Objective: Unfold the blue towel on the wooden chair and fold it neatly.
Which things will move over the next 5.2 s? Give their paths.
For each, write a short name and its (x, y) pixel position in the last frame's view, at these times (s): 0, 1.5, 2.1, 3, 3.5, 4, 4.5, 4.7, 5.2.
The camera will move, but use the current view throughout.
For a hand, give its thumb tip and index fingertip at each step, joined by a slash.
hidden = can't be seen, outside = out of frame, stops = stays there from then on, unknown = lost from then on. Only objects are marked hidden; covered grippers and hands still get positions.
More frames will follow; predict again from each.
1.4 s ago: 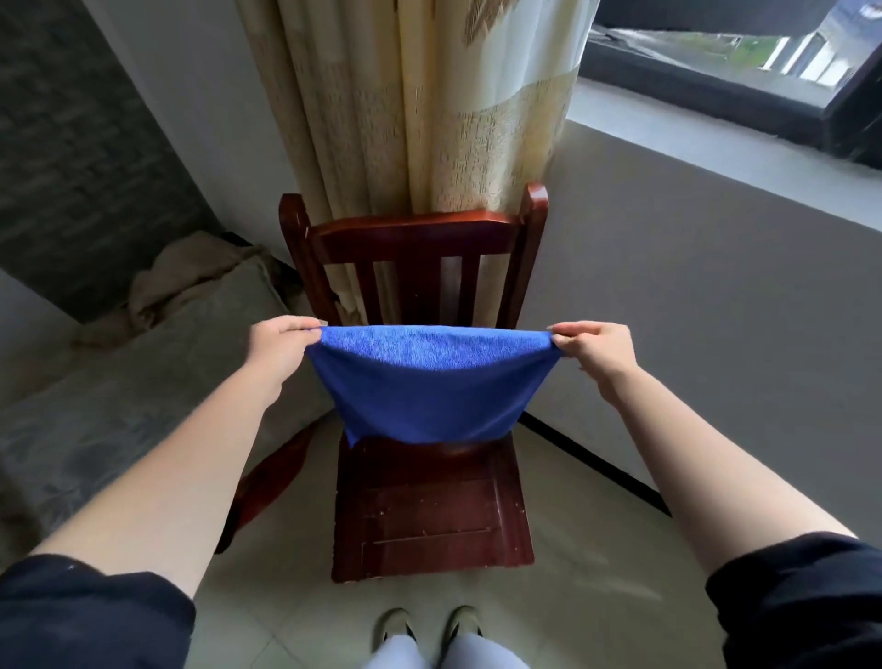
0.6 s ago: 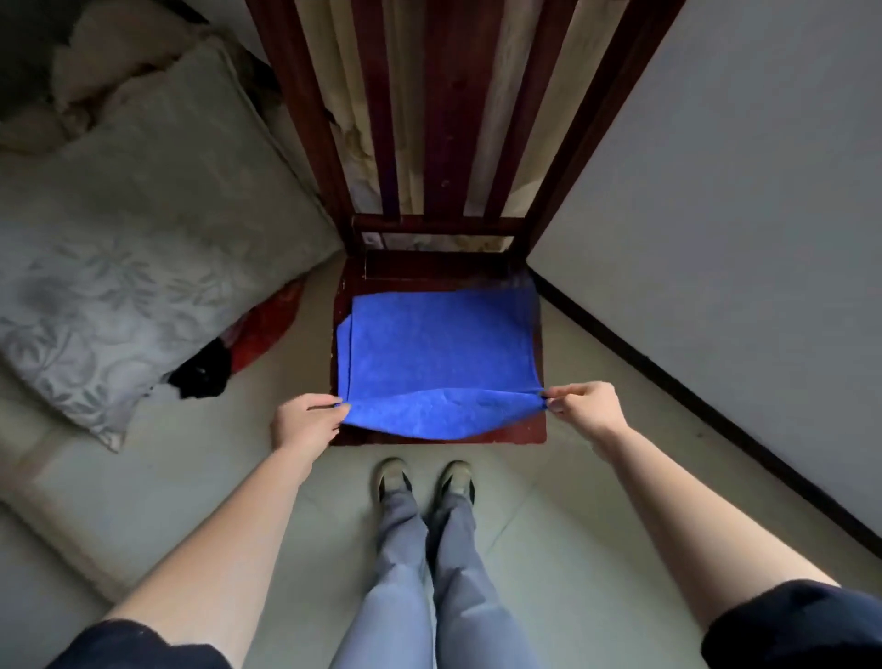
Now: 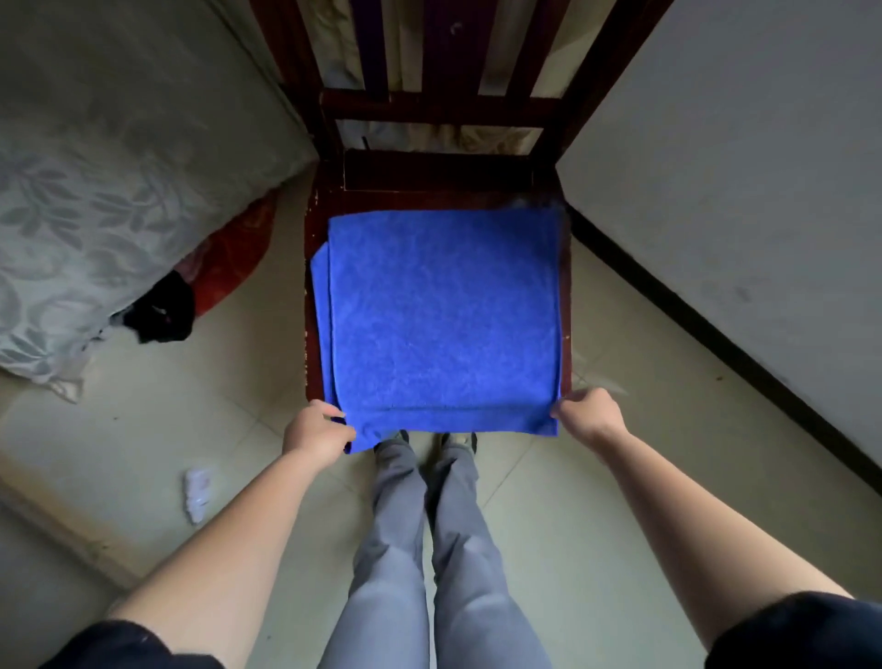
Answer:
blue towel: (444, 324) (445, 303) (443, 298) (443, 302) (441, 299) (443, 301) (449, 287) stops
left hand: (351, 434)/(344, 417) (361, 185)/(348, 165) (320, 231)/(330, 218) (340, 199)/(327, 200) (348, 187)/(332, 182) (341, 180)/(330, 177) (338, 168)/(327, 164) (344, 158)/(333, 157) (362, 234)/(342, 236)
right hand: (560, 413)/(555, 419) (550, 216)/(566, 205) (558, 243)/(555, 237) (528, 203)/(533, 204) (509, 220)/(516, 218) (537, 201)/(553, 182) (570, 177)/(573, 171) (563, 174)/(567, 168) (528, 253)/(540, 250)

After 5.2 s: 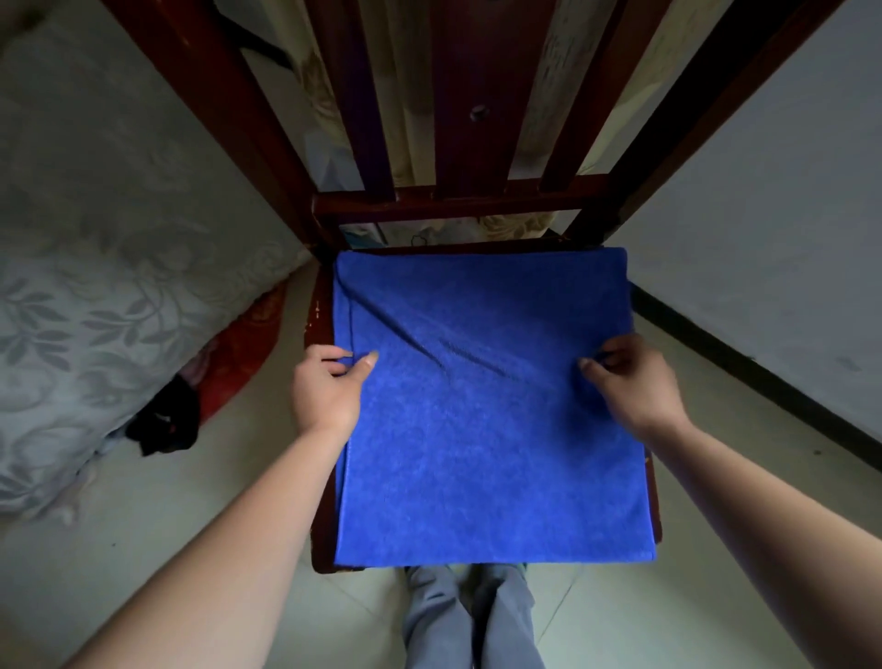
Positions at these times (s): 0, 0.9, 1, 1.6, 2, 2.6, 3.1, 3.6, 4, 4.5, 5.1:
blue towel: (489, 407) (489, 408) (487, 404) (487, 404) (487, 404) (485, 410) (495, 430) (497, 387) (496, 360) (489, 358) (494, 384)
left hand: (374, 350)/(349, 353) (357, 453)/(340, 470) (362, 482)/(343, 498) (366, 509)/(338, 513) (345, 516)/(334, 527) (352, 551)/(341, 563) (334, 560)/(331, 539) (349, 377)/(349, 377) (346, 296)/(335, 294) (358, 372)/(328, 368) (370, 447)/(362, 428)
right hand: (583, 357)/(597, 350) (628, 451)/(630, 445) (630, 479)/(640, 472) (618, 508)/(646, 512) (619, 508)/(646, 510) (621, 520)/(654, 550) (686, 533)/(674, 509) (661, 378)/(649, 376) (661, 311)/(663, 317) (644, 376)/(653, 383) (633, 423)/(638, 418)

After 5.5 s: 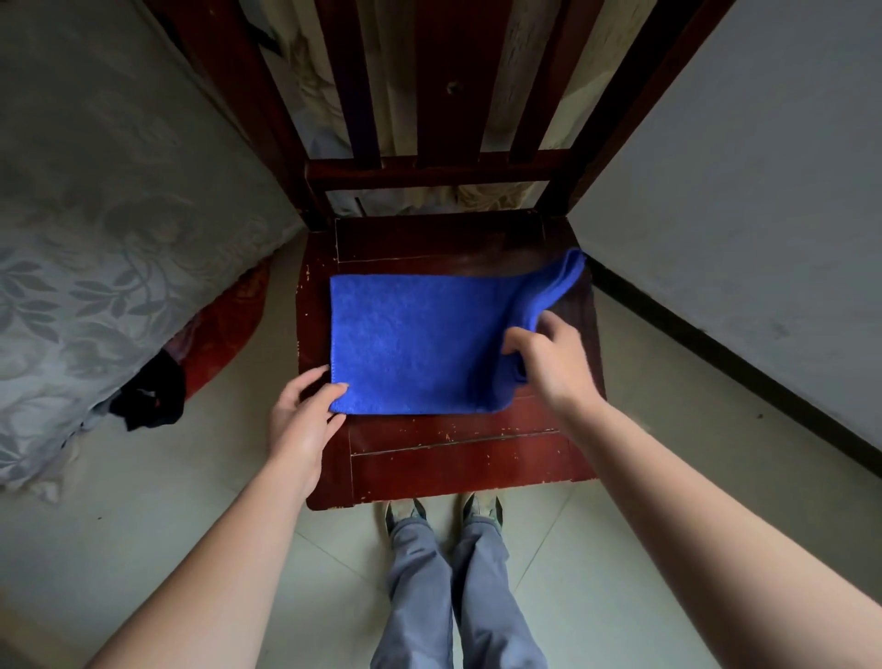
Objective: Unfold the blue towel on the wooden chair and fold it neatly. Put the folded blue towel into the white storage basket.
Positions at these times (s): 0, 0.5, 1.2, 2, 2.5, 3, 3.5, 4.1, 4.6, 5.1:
blue towel: (434, 342) (398, 330) (398, 354) (409, 596) hidden hidden hidden hidden hidden hidden
left hand: (344, 388)/(331, 369) (323, 381)/(342, 374) (355, 389)/(329, 375) (335, 634)/(330, 608) unknown
right hand: (506, 342)/(523, 344) (352, 355)/(374, 355) (430, 372)/(463, 365) (475, 575)/(453, 581) unknown

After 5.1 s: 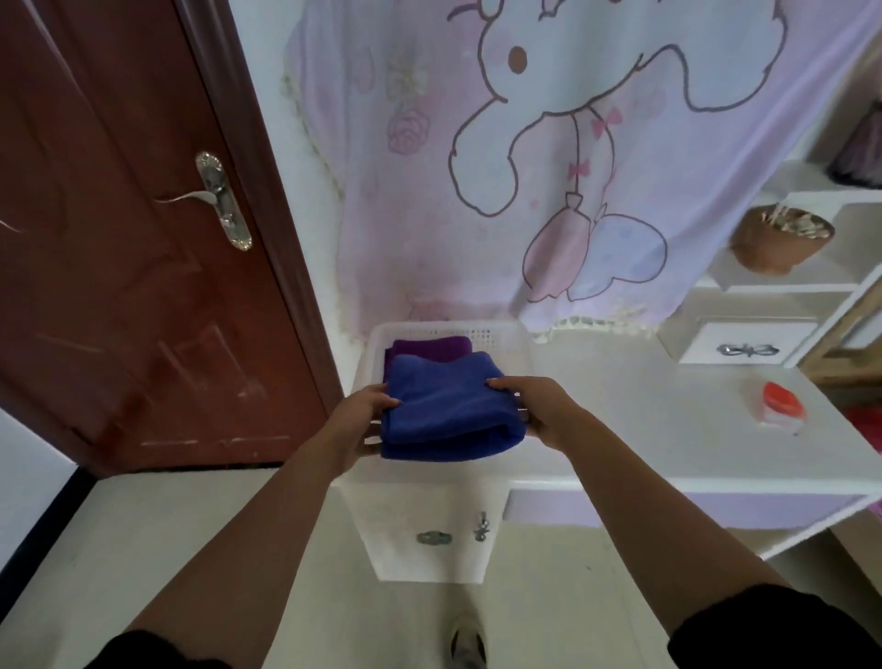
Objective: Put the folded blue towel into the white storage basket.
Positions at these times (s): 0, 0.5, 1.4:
blue towel: (449, 407) (428, 373) (428, 375)
left hand: (398, 405)/(403, 385) (390, 372)/(383, 357) (403, 371)/(400, 348)
right hand: (482, 382)/(489, 389) (453, 372)/(462, 376) (450, 392)/(462, 352)

